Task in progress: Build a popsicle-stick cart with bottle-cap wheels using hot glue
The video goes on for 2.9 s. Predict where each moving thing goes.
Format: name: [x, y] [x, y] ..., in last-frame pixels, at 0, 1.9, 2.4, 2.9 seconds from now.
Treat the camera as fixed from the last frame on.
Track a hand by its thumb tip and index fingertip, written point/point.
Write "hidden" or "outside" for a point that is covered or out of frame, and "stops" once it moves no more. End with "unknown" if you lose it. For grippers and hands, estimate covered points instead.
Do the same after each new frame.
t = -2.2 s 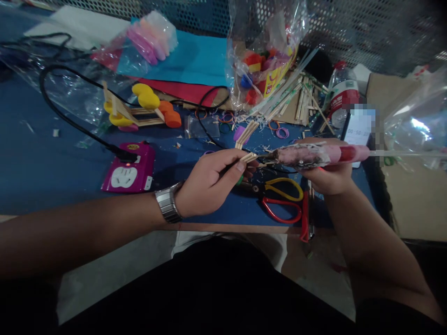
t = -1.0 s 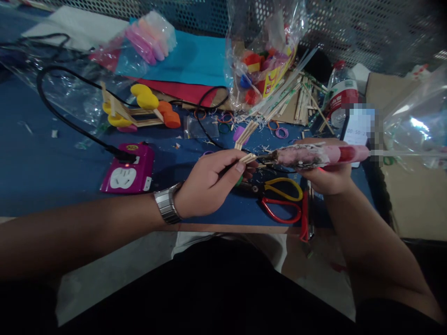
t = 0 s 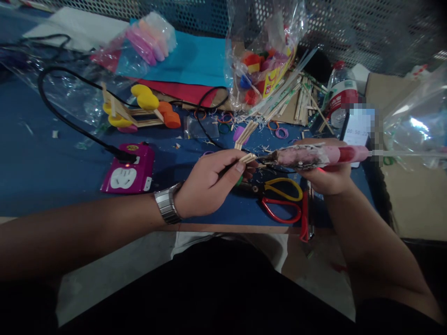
pink hot glue gun: [320, 155] [317, 155] [318, 141] [316, 152]
short wooden stick: hidden hidden [276, 154] [270, 163]
right hand: [289, 170]/[282, 161] [290, 170]/[278, 162] [285, 149]/[284, 142] [271, 169]/[274, 155]

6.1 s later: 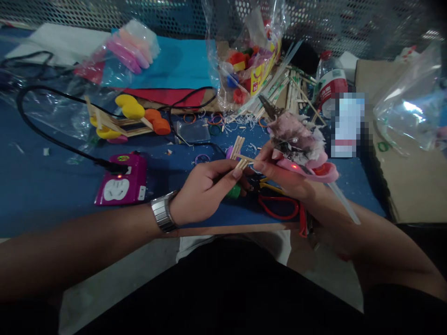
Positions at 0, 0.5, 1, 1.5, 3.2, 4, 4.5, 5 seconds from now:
pink hot glue gun: hidden [298, 154] [296, 157] [297, 154] hidden [298, 159] [298, 157] [284, 140]
short wooden stick: hidden [248, 160] [248, 160] [249, 161] hidden [249, 162] [249, 163] [239, 155]
left hand: [251, 169]/[248, 186] [250, 171]/[248, 186] [251, 171]/[250, 184] [251, 171]/[249, 185] [250, 173]/[249, 188] [250, 173]/[249, 189] [252, 173]/[249, 189] [242, 166]/[251, 169]

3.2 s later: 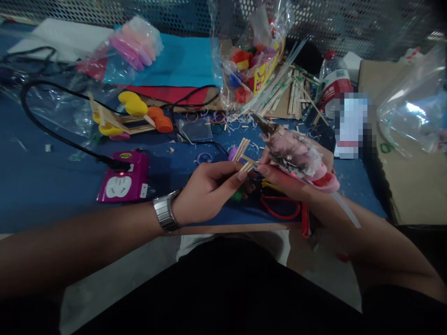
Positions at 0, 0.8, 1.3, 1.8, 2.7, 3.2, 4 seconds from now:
pink hot glue gun: hidden [302, 159] [302, 157] [288, 139] [271, 119] [266, 123] [262, 125]
stick cart frame with green and purple cap wheels: [242, 166] [243, 166] [243, 166] [237, 158] [225, 144] [219, 142] [219, 142]
short wooden stick: hidden [252, 161] [252, 162] [242, 154] [224, 147] [212, 148] [211, 150]
left hand: [253, 172]/[251, 187] [253, 172]/[251, 189] [255, 172]/[251, 188] [245, 165]/[254, 168] [233, 158]/[244, 158] [225, 158]/[238, 156] [223, 159]/[238, 157]

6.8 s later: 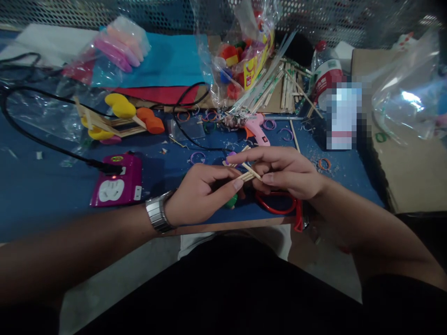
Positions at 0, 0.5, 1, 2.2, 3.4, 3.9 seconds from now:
right hand: [259, 182]/[225, 160] [257, 186]/[228, 162] [255, 185]/[229, 166] [256, 185]/[231, 166] [258, 188]/[232, 168] [258, 188]/[231, 165]

